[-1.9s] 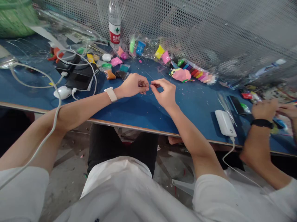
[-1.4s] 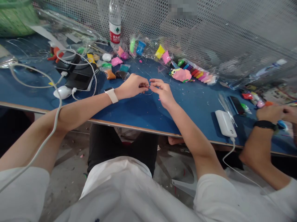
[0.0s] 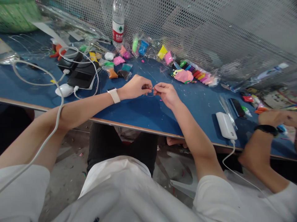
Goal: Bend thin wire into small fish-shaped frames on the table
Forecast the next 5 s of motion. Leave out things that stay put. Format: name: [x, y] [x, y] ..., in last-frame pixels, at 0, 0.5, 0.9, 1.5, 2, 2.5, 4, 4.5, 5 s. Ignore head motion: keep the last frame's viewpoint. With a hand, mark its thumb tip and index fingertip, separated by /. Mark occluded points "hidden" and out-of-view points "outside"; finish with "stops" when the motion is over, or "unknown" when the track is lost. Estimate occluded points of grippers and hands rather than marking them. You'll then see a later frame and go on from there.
thin wire loop frame: [151, 92] [151, 90] [151, 90] [151, 90] [149, 91] [148, 89] [152, 85] [153, 82] [152, 79]
left hand: [150, 90]/[150, 91] [152, 89]/[149, 89] [150, 88]/[149, 89] [148, 89]/[148, 90] [147, 90]/[148, 92] [145, 88]/[147, 90] [153, 89]/[153, 81] [153, 83]/[147, 86] [151, 79]/[147, 82]
right hand: [152, 85]/[154, 89] [153, 83]/[153, 86] [152, 83]/[152, 87] [151, 86]/[150, 89] [151, 89]/[151, 91] [153, 87]/[150, 89] [157, 80]/[156, 84] [159, 79]/[157, 81] [156, 81]/[153, 83]

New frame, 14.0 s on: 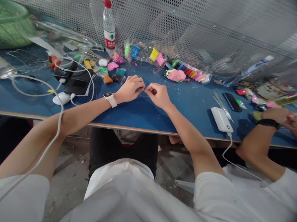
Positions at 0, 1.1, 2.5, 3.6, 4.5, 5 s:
thin wire loop frame: [144, 93] [145, 92] [143, 96] [143, 94] [146, 84] [146, 85]
left hand: [142, 89]/[143, 91] [142, 85]/[142, 88] [145, 87]/[144, 90] [146, 85]/[141, 89] [143, 87]/[141, 90] [142, 87]/[137, 92]
right hand: [144, 91]/[146, 93] [146, 85]/[147, 87] [146, 89]/[146, 90] [146, 88]/[146, 89] [151, 81]/[151, 84] [150, 83]/[150, 86]

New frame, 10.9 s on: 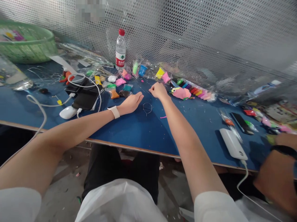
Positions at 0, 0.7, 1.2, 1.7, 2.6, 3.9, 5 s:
thin wire loop frame: [147, 109] [147, 109] [147, 109] [148, 108] [148, 103] [148, 104] [154, 108]
short thin wire piece: hidden hidden [156, 97] [152, 102] [149, 93] [149, 99] [151, 102]
left hand: [142, 96]/[141, 101] [141, 101]/[144, 103] [146, 110]/[146, 103] [146, 108]/[145, 102] [146, 103]/[144, 97] [147, 99]/[145, 100] [150, 108]/[146, 106]
right hand: [150, 91]/[150, 92] [153, 85]/[151, 85] [155, 92]/[155, 95] [157, 96]/[154, 99] [153, 99]/[152, 100] [150, 100]/[153, 101] [151, 99]/[155, 98]

